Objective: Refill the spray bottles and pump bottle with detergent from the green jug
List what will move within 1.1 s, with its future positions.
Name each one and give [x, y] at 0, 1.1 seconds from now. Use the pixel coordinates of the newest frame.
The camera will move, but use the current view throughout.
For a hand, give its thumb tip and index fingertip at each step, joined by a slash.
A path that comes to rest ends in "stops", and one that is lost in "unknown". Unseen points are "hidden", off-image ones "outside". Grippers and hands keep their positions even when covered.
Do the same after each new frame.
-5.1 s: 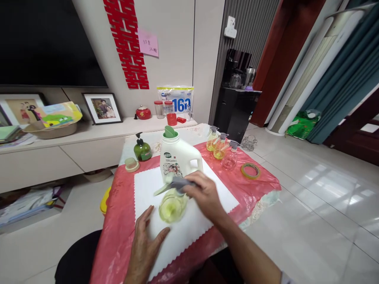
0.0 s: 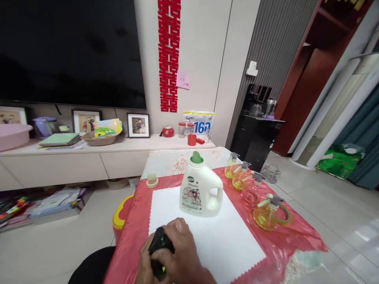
dark green pump head with tube: [160, 241] [207, 201]
right hand: [160, 254]/[159, 238] [209, 211]/[205, 199]

